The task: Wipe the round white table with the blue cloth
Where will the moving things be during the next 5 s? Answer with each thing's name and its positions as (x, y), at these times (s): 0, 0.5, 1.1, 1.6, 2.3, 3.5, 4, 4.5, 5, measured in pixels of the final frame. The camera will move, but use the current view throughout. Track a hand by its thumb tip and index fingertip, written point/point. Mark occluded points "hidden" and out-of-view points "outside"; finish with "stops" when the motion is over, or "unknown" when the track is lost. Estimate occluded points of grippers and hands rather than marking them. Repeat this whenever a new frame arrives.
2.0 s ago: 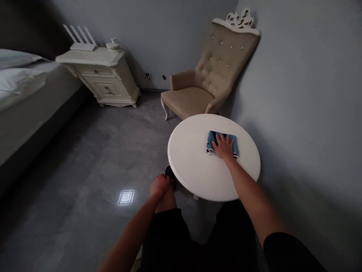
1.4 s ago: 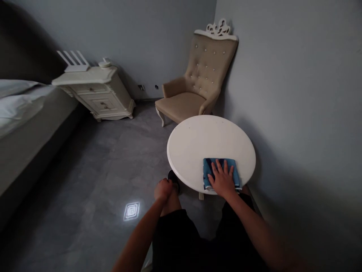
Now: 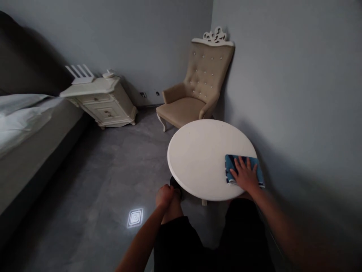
blue patterned cloth: (244, 171) (247, 165) (241, 134) (250, 174) (235, 142) (228, 188) (229, 138) (228, 127) (228, 173)
right hand: (232, 169)/(235, 159) (235, 163)/(239, 154) (234, 130)/(240, 126) (241, 175)/(245, 164) (224, 142)/(228, 135) (215, 191)/(217, 175) (219, 136)/(223, 130) (219, 125)/(224, 120) (215, 174)/(218, 162)

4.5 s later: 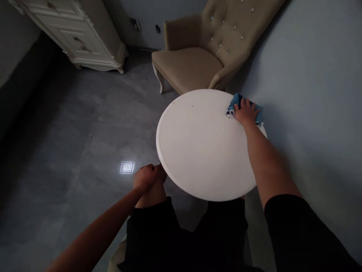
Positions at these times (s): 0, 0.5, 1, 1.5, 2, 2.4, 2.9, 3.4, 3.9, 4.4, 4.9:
blue patterned cloth: (245, 110) (229, 175) (223, 166) (232, 107) (230, 118) (212, 186) (214, 151) (220, 97) (220, 95) (213, 148) (207, 198)
right hand: (235, 105)/(243, 99) (214, 172)/(221, 157) (208, 164)/(215, 151) (221, 102)/(228, 96) (218, 113)/(225, 107) (195, 185)/(202, 166) (199, 149)/(206, 136) (208, 92)/(215, 87) (210, 86)/(215, 86) (198, 146)/(206, 134) (190, 199)/(197, 184)

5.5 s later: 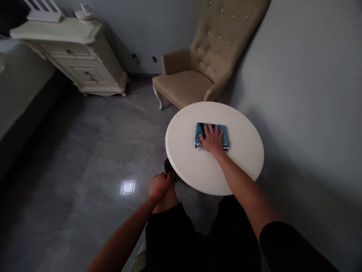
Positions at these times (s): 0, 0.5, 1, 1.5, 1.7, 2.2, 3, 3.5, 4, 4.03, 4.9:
blue patterned cloth: (212, 137) (207, 106) (206, 106) (208, 157) (208, 184) (202, 163) (197, 106) (195, 113) (197, 164) (197, 168) (190, 135)
left hand: (169, 174)/(167, 180) (164, 173)/(165, 177) (163, 172)/(164, 176) (164, 176)/(164, 180) (165, 177)/(164, 180) (166, 176)/(166, 180) (162, 174)/(163, 177) (162, 173)/(163, 179) (163, 177)/(164, 181) (164, 177)/(164, 181) (166, 175)/(166, 180)
right hand: (201, 134)/(205, 126) (197, 101)/(201, 98) (196, 102)/(200, 99) (194, 157)/(199, 145) (192, 185)/(196, 169) (188, 164)/(192, 150) (187, 101)/(190, 103) (185, 111)/(189, 104) (183, 165)/(187, 151) (183, 169)/(187, 155) (178, 134)/(183, 125)

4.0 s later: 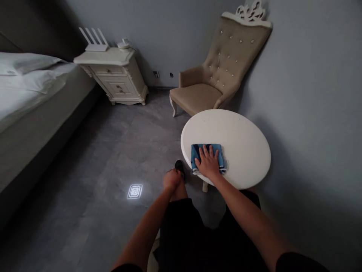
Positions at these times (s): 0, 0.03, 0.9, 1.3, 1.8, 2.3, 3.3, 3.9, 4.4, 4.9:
blue patterned cloth: (208, 159) (208, 162) (202, 135) (202, 114) (199, 117) (197, 158) (194, 128) (196, 117) (191, 157) (248, 175)
right hand: (196, 158)/(200, 148) (196, 162)/(200, 151) (192, 133)/(196, 126) (193, 111)/(196, 111) (190, 116)/(192, 112) (186, 161)/(188, 150) (181, 127)/(187, 121) (187, 116)/(189, 117) (182, 165)/(178, 156) (238, 174)/(239, 164)

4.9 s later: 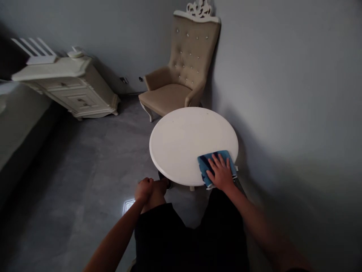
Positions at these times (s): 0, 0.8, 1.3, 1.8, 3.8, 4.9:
blue patterned cloth: (217, 168) (214, 115) (167, 118) (171, 177) (170, 174) (223, 170)
right hand: (207, 170)/(208, 159) (207, 109)/(211, 110) (157, 118)/(160, 116) (162, 188)/(157, 175) (161, 185)/(157, 171) (215, 170)/(217, 158)

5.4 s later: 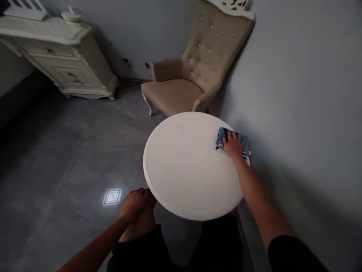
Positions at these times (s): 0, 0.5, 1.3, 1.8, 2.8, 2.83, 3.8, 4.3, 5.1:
blue patterned cloth: (233, 142) (227, 128) (222, 197) (223, 128) (225, 180) (225, 186) (218, 121) (222, 137) (212, 169)
right hand: (223, 137)/(228, 132) (224, 123)/(227, 123) (209, 196)/(214, 180) (213, 123)/(219, 119) (211, 178)/(216, 164) (209, 184)/(214, 169) (210, 115)/(215, 113) (211, 134)/(216, 127) (200, 167)/(204, 155)

